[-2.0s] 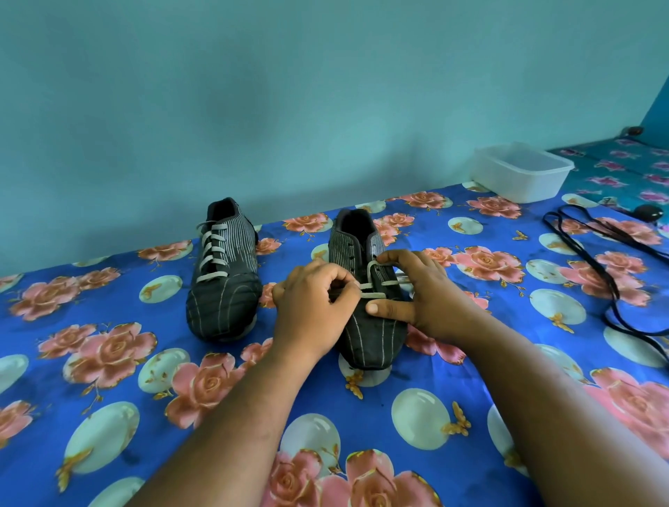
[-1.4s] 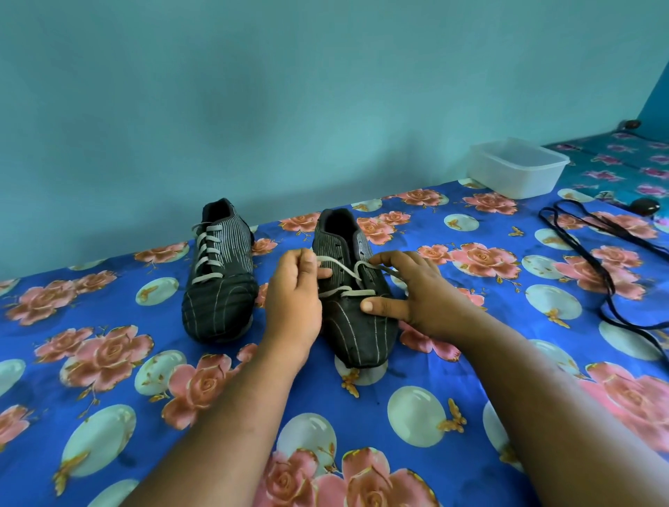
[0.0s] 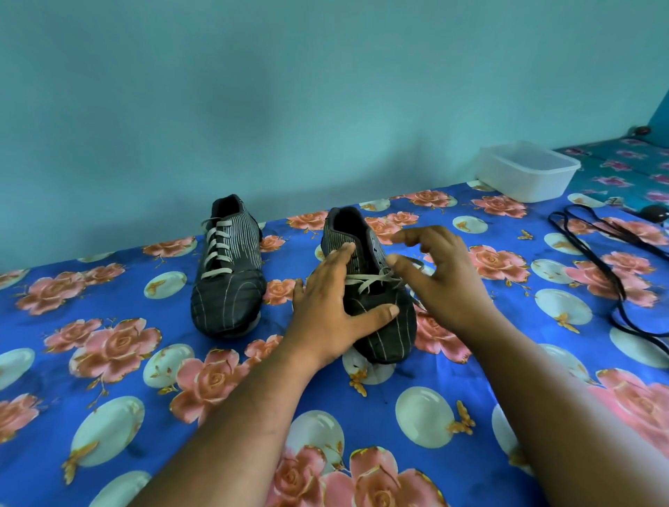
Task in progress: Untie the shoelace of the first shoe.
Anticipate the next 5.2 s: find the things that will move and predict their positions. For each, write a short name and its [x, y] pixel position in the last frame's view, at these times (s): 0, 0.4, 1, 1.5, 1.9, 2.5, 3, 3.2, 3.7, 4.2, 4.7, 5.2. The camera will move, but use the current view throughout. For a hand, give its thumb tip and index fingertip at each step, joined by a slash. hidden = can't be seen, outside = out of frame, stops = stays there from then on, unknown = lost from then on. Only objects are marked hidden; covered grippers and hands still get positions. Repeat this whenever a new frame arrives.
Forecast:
off-white shoelace: [374, 279] [379, 275] [373, 285] [398, 283] [387, 280] [388, 283] [407, 275] [402, 278] [396, 274] [425, 271] [418, 262] [398, 269]
left hand: [394, 305]/[351, 242] [396, 306]/[349, 241] [397, 308]/[349, 241] [397, 307]/[350, 241] [396, 307]/[349, 241] [395, 306]/[369, 246] [394, 305]/[378, 256] stops
right hand: [389, 260]/[393, 244] [389, 255]/[390, 259] [371, 287]/[372, 283] [415, 237]/[422, 227] [389, 256]/[392, 259] [375, 283]/[378, 277] [391, 285]/[398, 273] [397, 270]/[407, 273] [393, 286]/[402, 271] [455, 233]/[466, 232] [432, 242]/[441, 251] [393, 286]/[403, 276]

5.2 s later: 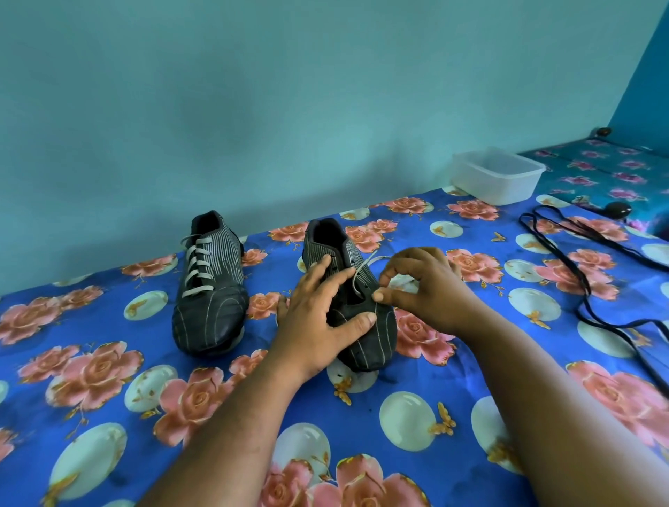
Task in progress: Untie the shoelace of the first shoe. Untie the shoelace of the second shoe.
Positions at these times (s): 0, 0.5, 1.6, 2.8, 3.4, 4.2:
black striped shoe: [350, 296] [347, 297] [365, 303] [384, 244] [163, 301] [163, 301]
black striped shoe: [210, 286] [210, 286] [210, 286] [210, 286] [202, 285] [217, 322]
off-white shoelace: [376, 277] [390, 274] [493, 279] [474, 276] stops
left hand: [372, 314]/[355, 268] [373, 314]/[356, 267] [368, 307]/[329, 258] [367, 279]/[336, 252] [199, 305]/[150, 279] [214, 379]/[162, 316]
right hand: [373, 295]/[382, 284] [396, 260]/[406, 270] [406, 267]/[412, 252] [379, 272]/[382, 245] [231, 307]/[250, 275] [248, 364]/[255, 313]

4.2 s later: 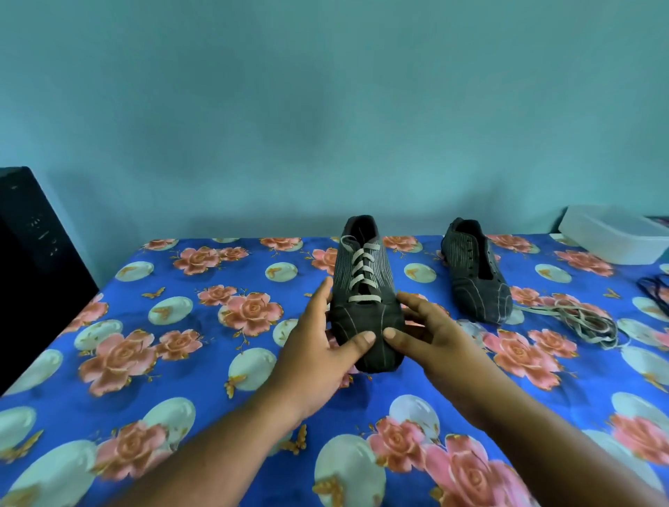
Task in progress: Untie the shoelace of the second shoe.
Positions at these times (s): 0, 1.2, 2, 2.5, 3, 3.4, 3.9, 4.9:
black striped shoe: [365, 296] [370, 328] stops
off-white shoelace: [363, 270] [364, 301] [364, 298] [364, 298] [364, 304] stops
left hand: [365, 336]/[335, 279] [350, 288]/[350, 267] [273, 252]/[292, 278] [280, 258]/[271, 295] [347, 284]/[347, 262] [353, 290]/[357, 266] stops
right hand: [387, 334]/[392, 297] [372, 281]/[368, 272] [494, 234]/[476, 279] [489, 240]/[487, 259] [389, 283]/[393, 270] [370, 288]/[371, 287] [368, 291]/[378, 301] [370, 290]/[390, 303]

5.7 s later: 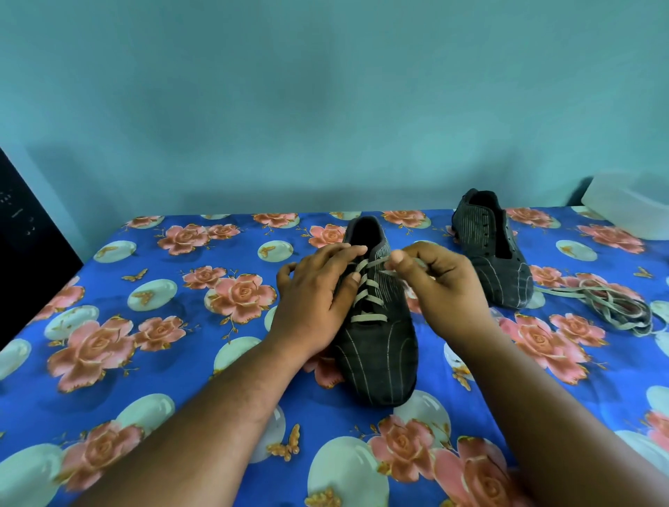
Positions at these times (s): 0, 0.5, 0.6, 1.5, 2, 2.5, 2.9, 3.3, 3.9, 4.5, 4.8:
off-white shoelace: [369, 286] [366, 290] [367, 290] [370, 284] [367, 289] [384, 286] [384, 285] [382, 286] [363, 293] stops
left hand: [356, 271]/[361, 245] [354, 272]/[359, 245] [355, 272]/[360, 246] [354, 271]/[359, 246] [354, 271]/[359, 247] [355, 273]/[362, 248] [355, 273]/[360, 248] [353, 267]/[356, 252] [346, 265]/[345, 282] [337, 267]/[328, 281] [343, 253]/[342, 259]
right hand: [393, 252]/[390, 272] [377, 269]/[385, 268] [390, 261]/[392, 267] [420, 236]/[419, 247] [375, 270]/[385, 267] [421, 258]/[413, 275] [432, 273]/[445, 281] [437, 262]/[443, 262] [378, 289]/[370, 248] [372, 288]/[370, 245] [372, 289]/[370, 245]

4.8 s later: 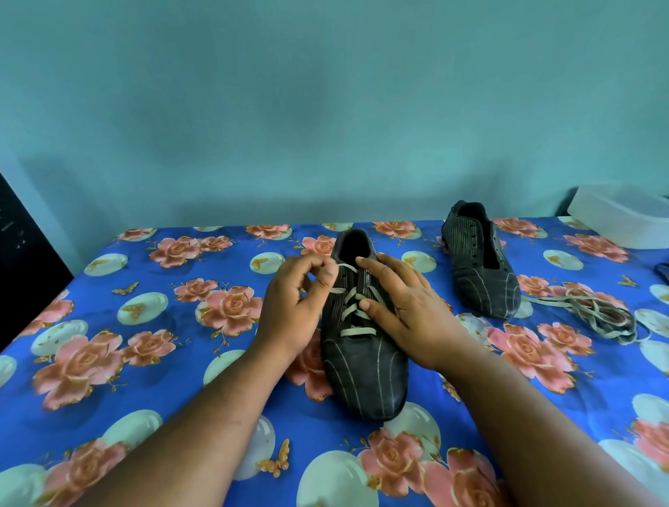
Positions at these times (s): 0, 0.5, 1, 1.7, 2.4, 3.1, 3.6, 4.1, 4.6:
left hand: [334, 265]/[334, 270] [311, 274]/[319, 292] [334, 273]/[334, 277] [343, 277]/[338, 270] [313, 267]/[318, 255] [322, 262]/[323, 263] [305, 279]/[296, 294] [327, 269]/[329, 283] [309, 270]/[293, 240]
right hand: [363, 300]/[361, 257] [363, 300]/[360, 258] [361, 319]/[366, 255] [357, 325]/[368, 254] [358, 325]/[369, 255] [355, 324]/[368, 256] [354, 323]/[367, 256] [354, 323]/[367, 253] [357, 306]/[361, 272]

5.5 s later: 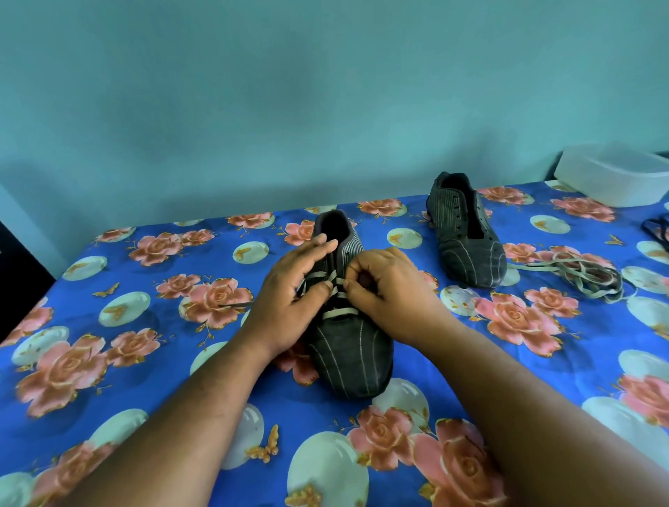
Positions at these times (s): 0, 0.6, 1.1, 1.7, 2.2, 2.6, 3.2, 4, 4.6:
off-white shoelace: [337, 290] [340, 290] [345, 287] [341, 287] [349, 283] [356, 276] [351, 275] [360, 274] [343, 287]
right hand: [345, 285]/[352, 287] [356, 282]/[359, 293] [346, 273]/[354, 290] [344, 270]/[375, 294] [351, 253]/[382, 287] [384, 222]/[381, 252] [359, 245]/[372, 260] [394, 244]/[408, 244] [344, 269]/[357, 274]

